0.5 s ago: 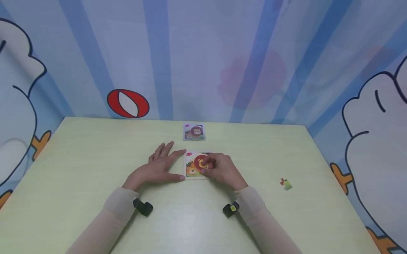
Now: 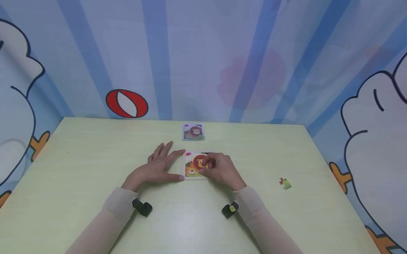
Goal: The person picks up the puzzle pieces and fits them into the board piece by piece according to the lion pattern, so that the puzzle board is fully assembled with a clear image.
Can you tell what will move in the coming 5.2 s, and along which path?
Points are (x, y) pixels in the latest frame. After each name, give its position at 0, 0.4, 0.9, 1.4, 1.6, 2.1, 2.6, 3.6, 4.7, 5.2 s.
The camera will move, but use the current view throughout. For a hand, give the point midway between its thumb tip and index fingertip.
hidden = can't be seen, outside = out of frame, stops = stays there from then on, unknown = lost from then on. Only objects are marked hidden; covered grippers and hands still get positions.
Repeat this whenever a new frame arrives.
green and red puzzle piece: (286, 183) (286, 183) hidden hidden hidden (285, 182) (285, 182) (251, 168) (231, 166) (224, 167)
right hand: (202, 165) (212, 160) (241, 159) (262, 167) (268, 169) (277, 176) (277, 177) (249, 163) (231, 160) (224, 162)

